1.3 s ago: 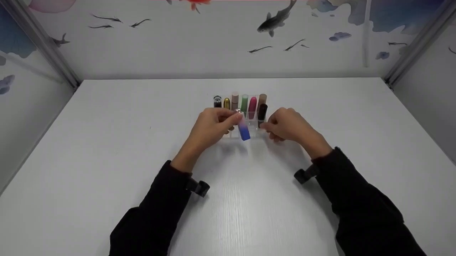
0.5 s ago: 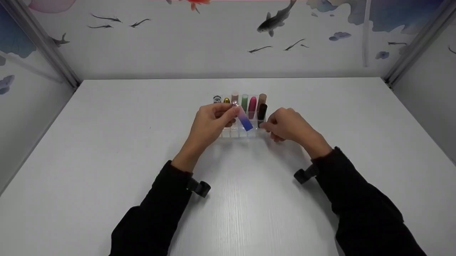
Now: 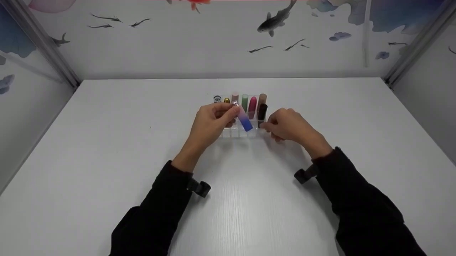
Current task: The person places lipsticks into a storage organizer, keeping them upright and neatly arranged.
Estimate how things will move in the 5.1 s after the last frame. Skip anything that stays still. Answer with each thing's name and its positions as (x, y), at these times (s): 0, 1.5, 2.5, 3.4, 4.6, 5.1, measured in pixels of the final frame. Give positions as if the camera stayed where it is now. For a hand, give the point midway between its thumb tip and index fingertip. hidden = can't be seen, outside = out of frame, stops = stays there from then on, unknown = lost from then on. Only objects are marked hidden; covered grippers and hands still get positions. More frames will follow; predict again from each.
right hand: (267, 132) (249, 123) (246, 132) (243, 136) (264, 136) (267, 132)

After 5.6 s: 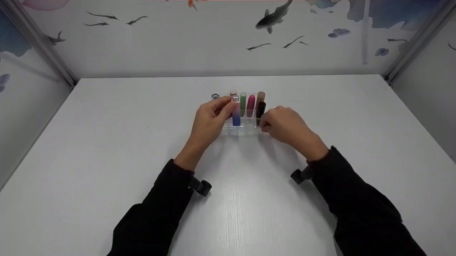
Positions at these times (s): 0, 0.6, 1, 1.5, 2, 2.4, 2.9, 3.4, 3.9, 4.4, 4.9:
left hand: (239, 103) (243, 100) (245, 101) (249, 101) (247, 103) (247, 107) (245, 108) (245, 109) (244, 110) (236, 109) (196, 88)
right hand: (265, 130) (265, 129) (265, 129) (265, 129) (265, 129) (265, 129) (266, 129) (265, 130) (265, 130) (266, 130) (288, 104)

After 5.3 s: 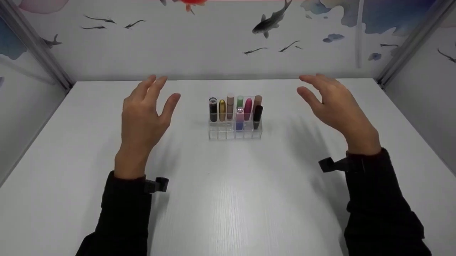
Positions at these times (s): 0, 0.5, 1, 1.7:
left hand: (177, 89) (183, 96) (193, 107) (193, 108)
right hand: (302, 88) (309, 90) (305, 99) (302, 100)

